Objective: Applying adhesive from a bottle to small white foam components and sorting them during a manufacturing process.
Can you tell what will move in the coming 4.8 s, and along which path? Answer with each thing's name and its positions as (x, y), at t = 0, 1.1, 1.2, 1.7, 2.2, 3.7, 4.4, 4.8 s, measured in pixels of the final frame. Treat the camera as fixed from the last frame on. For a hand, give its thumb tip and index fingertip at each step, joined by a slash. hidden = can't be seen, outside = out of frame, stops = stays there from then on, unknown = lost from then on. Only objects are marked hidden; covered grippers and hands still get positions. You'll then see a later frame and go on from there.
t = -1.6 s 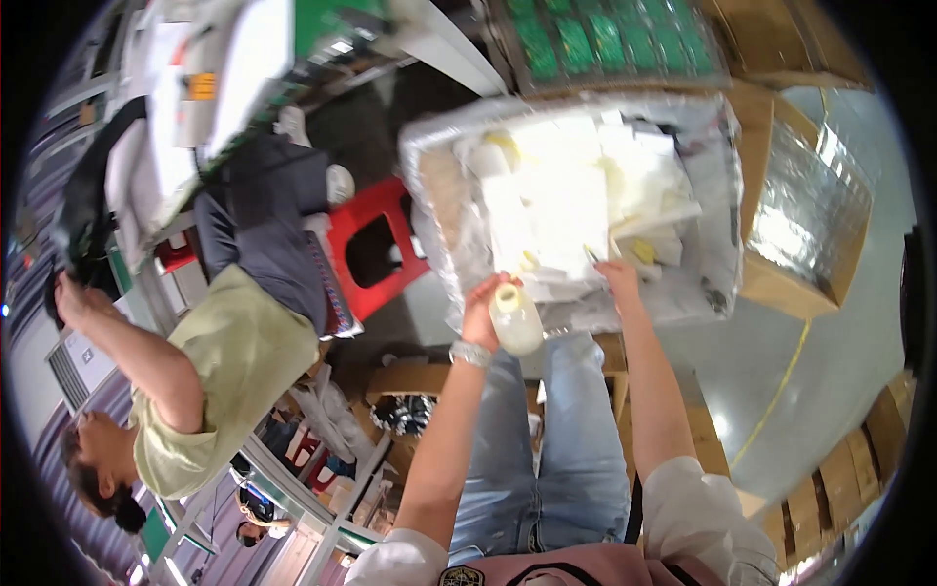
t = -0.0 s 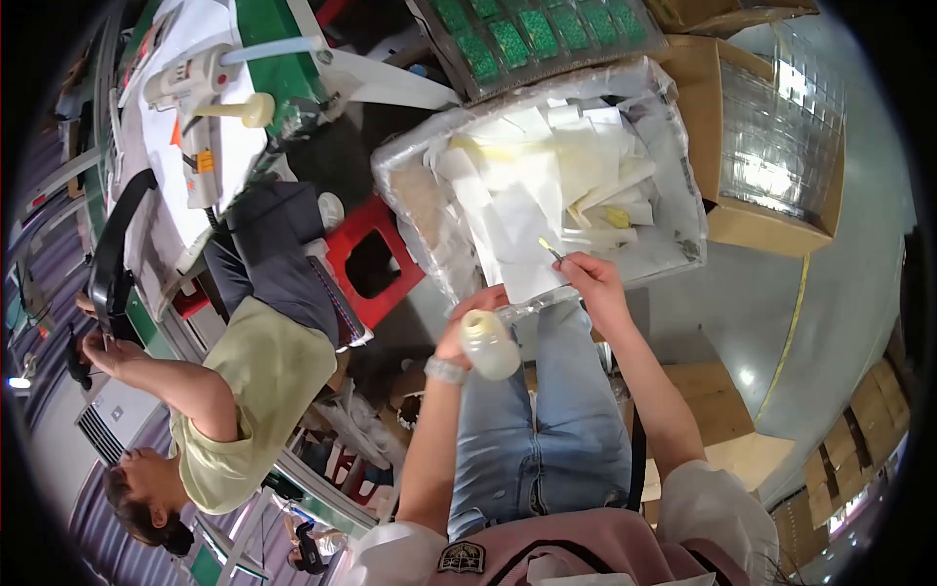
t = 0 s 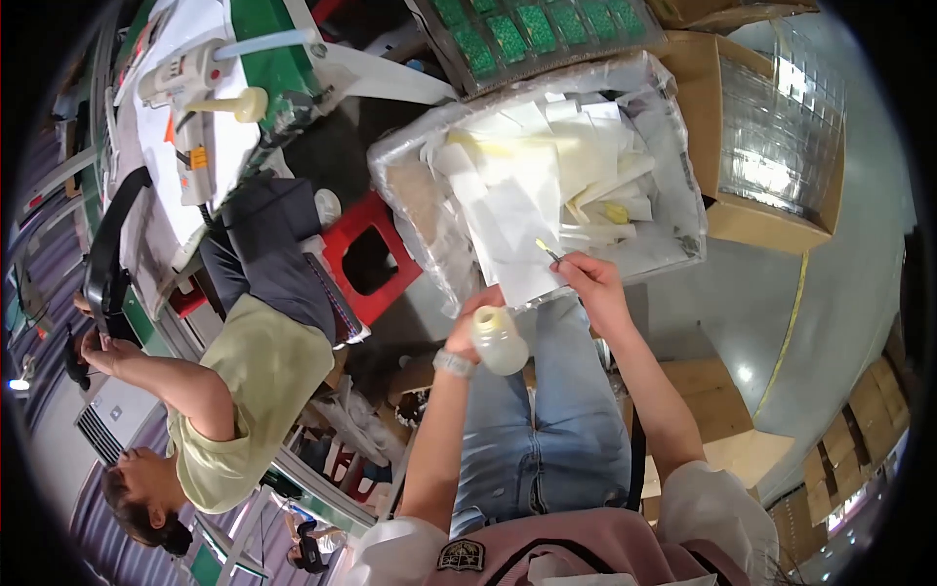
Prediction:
translucent plastic glue bottle: (499, 341) (462, 334) (465, 342) (513, 364) (524, 358) (383, 257) (357, 477) outside
cream nozzle cap: (244, 104) (244, 104) (244, 104) (244, 104) (244, 104) (244, 104) (325, 377) (413, 575)
metal tweezers: (552, 255) (586, 314) (581, 324) (549, 323) hidden (583, 316) (611, 458) outside
white paper sheet: (517, 243) (433, 237) (436, 241) (511, 241) (498, 241) (499, 248) hidden hidden
left hand: (496, 299)/(507, 290) (459, 285)/(466, 282) (460, 295)/(468, 288) (519, 320)/(526, 304) (520, 305)/(522, 300) (326, 195)/(296, 182) (231, 339)/(292, 364) (301, 551)/outside
right hand: (562, 264)/(552, 266) (596, 334)/(599, 333) (596, 339)/(600, 337) (569, 341)/(574, 336) (564, 355)/(566, 344) (606, 330)/(604, 320) (657, 474)/(660, 457) outside

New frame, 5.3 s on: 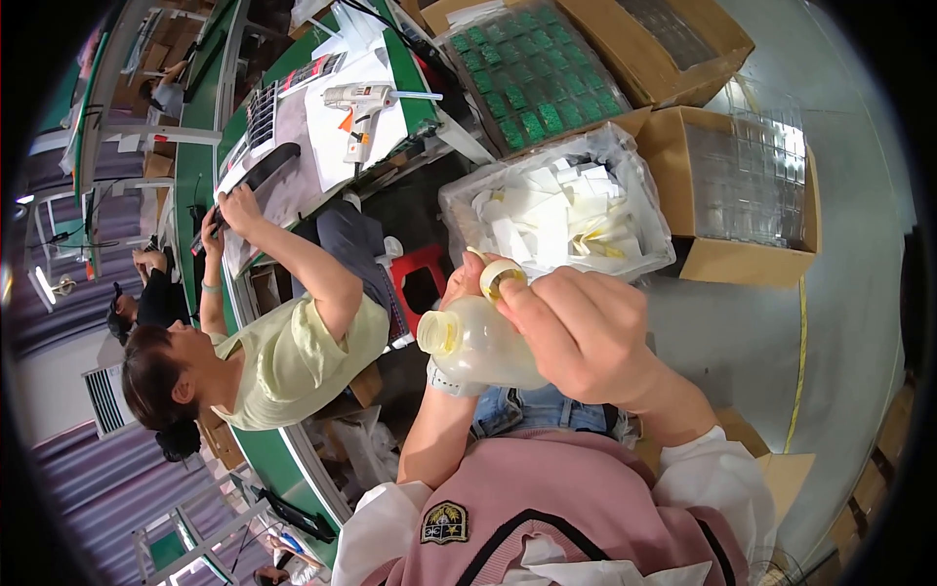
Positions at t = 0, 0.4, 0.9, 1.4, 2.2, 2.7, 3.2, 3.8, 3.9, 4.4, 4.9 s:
translucent plastic glue bottle: (485, 344) (483, 355) (490, 351) (510, 350) (511, 354) (504, 351) (489, 328) (518, 319) (526, 320) (535, 333) (539, 335)
cream nozzle cap: (501, 278) (504, 288) (506, 281) (524, 285) (522, 286) (513, 284) (495, 271) (522, 295) (529, 296) (539, 309) (543, 313)
metal tweezers: (502, 283) (522, 305) (546, 306) (560, 309) (582, 314) (603, 323) (633, 273) (604, 264) (616, 263) (626, 295) (626, 266)
left hand: (451, 246)/(505, 265) (452, 259)/(500, 284) (454, 249)/(506, 286) (482, 251)/(530, 291) (467, 248)/(533, 291) (457, 246)/(524, 287) (464, 242)/(498, 277) (508, 287)/(514, 291) (515, 289)/(520, 293) (526, 301)/(531, 305) (529, 303)/(535, 306)
right hand: (517, 298)/(519, 282) (542, 326)/(552, 313) (560, 326)/(580, 312) (554, 303)/(575, 299) (595, 321)/(615, 313) (616, 329)/(635, 323) (664, 279)/(661, 279) (614, 260)/(614, 268) (618, 261)/(618, 271) (636, 292)/(638, 304) (638, 264)/(634, 273)

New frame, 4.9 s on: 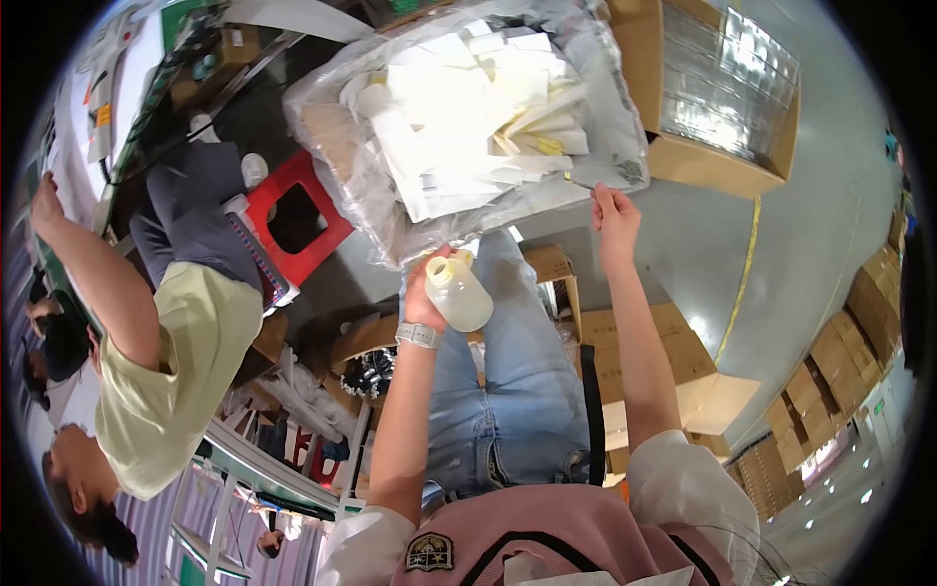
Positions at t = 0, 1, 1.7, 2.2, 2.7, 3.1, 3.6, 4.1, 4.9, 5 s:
translucent plastic glue bottle: (458, 293) (432, 247) (419, 257) (414, 251) (419, 251) (410, 241) (404, 238) (385, 308) outside outside
cream nozzle cap: (461, 259) (435, 215) (413, 207) (405, 202) (424, 208) (403, 207) (403, 201) (380, 240) (528, 562) (571, 584)
metal tweezers: (583, 185) (447, 182) (439, 200) (428, 193) (442, 186) (454, 180) (471, 172) (487, 252) hidden hidden
white paper scrap: hidden (421, 165) (417, 170) (381, 162) (418, 170) (420, 198) (430, 192) hidden hidden hidden
left hand: (439, 247)/(448, 248) (424, 205)/(436, 209) (391, 210)/(406, 200) (382, 214)/(398, 198) (391, 204)/(417, 197) (389, 206)/(407, 197) (382, 193)/(404, 191) (348, 218)/(380, 214) outside/(538, 524) outside/(566, 557)
right hand: (601, 184)/(594, 196) (455, 179)/(454, 184) (452, 198)/(454, 202) (440, 194)/(443, 198) (438, 193)/(442, 199) (436, 197)/(439, 197) (489, 177)/(490, 186) (517, 259)/(521, 254) (581, 583)/outside outside

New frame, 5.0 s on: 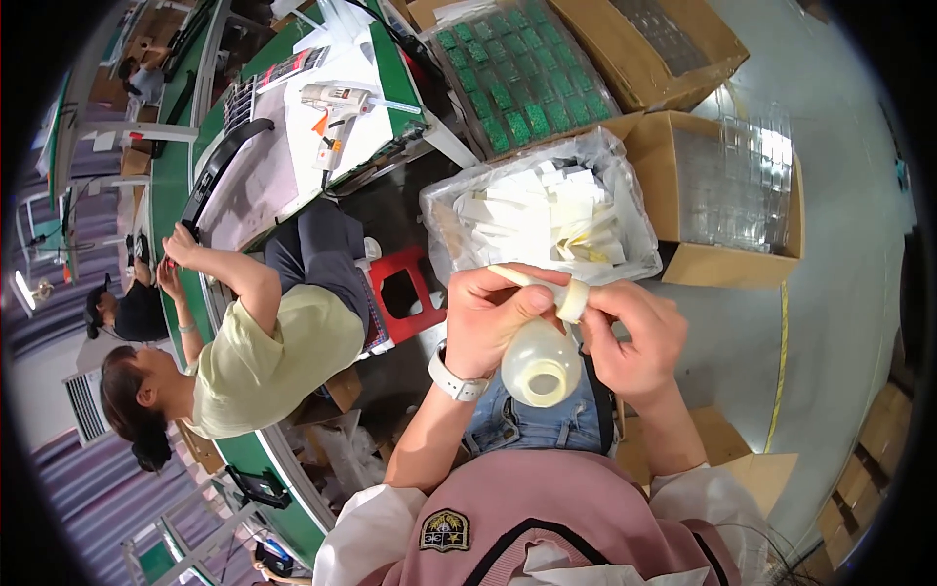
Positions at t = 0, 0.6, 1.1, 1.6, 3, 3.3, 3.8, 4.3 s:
translucent plastic glue bottle: (540, 365) (542, 395) (465, 396) (468, 391) (541, 394) (543, 386) (489, 342) (452, 360)
cream nozzle cap: (567, 297) (569, 322) (466, 325) (465, 315) (543, 351) (545, 339) (490, 286) hidden
metal tweezers: hidden hidden (582, 319) (522, 340) (578, 384) (566, 371) (621, 303) hidden
left hand: (549, 290)/(561, 278) (550, 326)/(556, 308) (402, 306)/(468, 306) (406, 285)/(466, 307) (525, 348)/(530, 326) (530, 343)/(532, 319) (466, 267)/(488, 269) (424, 337)/(435, 330)
right hand: (581, 302)/(584, 298) (586, 319)/(583, 315) (617, 328)/(616, 321) (568, 348)/(576, 341) (590, 387)/(611, 378) (566, 377)/(593, 365) (657, 281)/(643, 289) (481, 193)/(478, 205)

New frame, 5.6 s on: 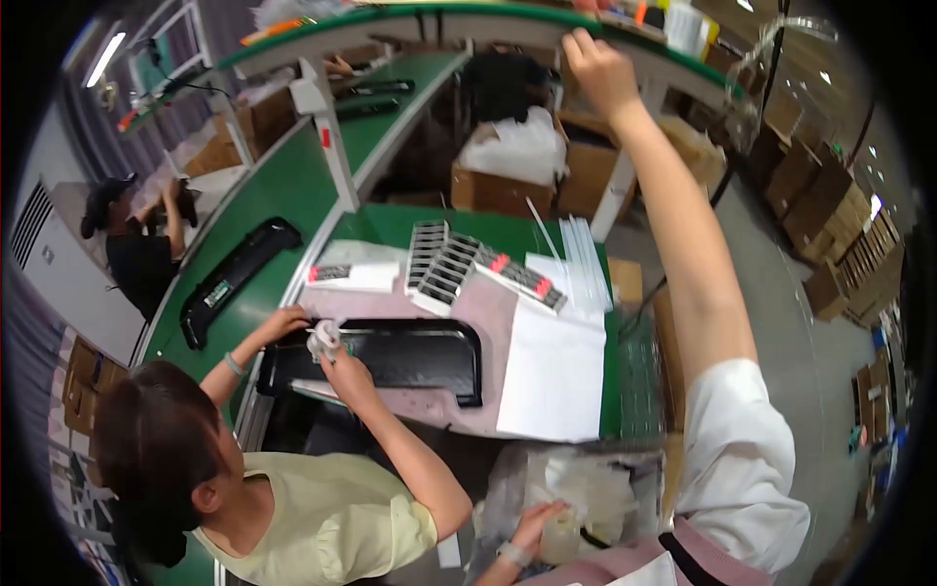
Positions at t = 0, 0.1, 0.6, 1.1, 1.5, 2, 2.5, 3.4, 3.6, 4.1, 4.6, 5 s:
translucent plastic glue bottle: (558, 538) (562, 534) (568, 547) (596, 536) (635, 579) outside outside outside outside (656, 584) (660, 583) (664, 585)
cream nozzle cap: hidden hidden (581, 518) (616, 499) (658, 545) (691, 555) (673, 554) (671, 575) (675, 569) (684, 551) (698, 567) (704, 572)
left hand: (561, 497)/(570, 502) (565, 499)/(573, 504) (574, 505)/(583, 511) (603, 488)/(618, 494) (650, 528)/(665, 538) (670, 552)/(678, 546) (656, 556)/(670, 555) (650, 565)/(667, 574) (650, 563)/(666, 565) (649, 571)/(663, 553) outside/(671, 567) outside/(672, 576)
right hand: (585, 53)/(579, 44) (584, 58)/(577, 44) (602, 350)/(597, 341) (635, 493)/(628, 474) (663, 562)/(676, 535) (698, 565)/(709, 557) (691, 558)/(699, 550) (684, 578)/(680, 559) (689, 583)/(678, 562) (680, 559)/(687, 542) (689, 577)/(690, 563) (687, 579)/(687, 576)

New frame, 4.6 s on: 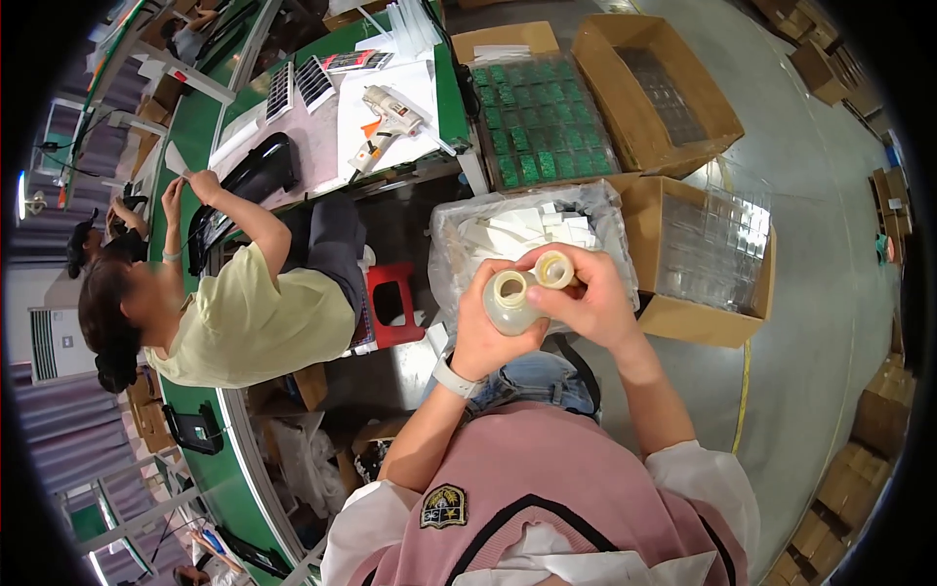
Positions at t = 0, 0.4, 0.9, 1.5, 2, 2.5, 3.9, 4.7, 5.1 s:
translucent plastic glue bottle: (511, 303) (524, 308) (522, 308) (522, 306) (523, 308) (517, 299) (486, 418) (457, 424) (492, 422)
cream nozzle cap: (553, 270) (582, 284) (580, 280) (569, 270) (570, 261) (573, 245) (500, 439) (479, 437) (502, 434)
left hand: (545, 321)/(522, 275) (548, 336)/(537, 294) (548, 326)/(533, 288) (548, 324)/(532, 286) (546, 329)/(536, 285) (534, 317)/(521, 276) (467, 443)/(489, 412) (443, 446)/(482, 425) (469, 435)/(493, 410)
right hand: (539, 287)/(534, 261) (546, 294)/(549, 290) (547, 283)/(547, 280) (543, 279)/(548, 274) (546, 271)/(547, 271) (577, 265)/(576, 245) (503, 456)/(517, 436) (505, 456)/(490, 435) (499, 450)/(511, 429)

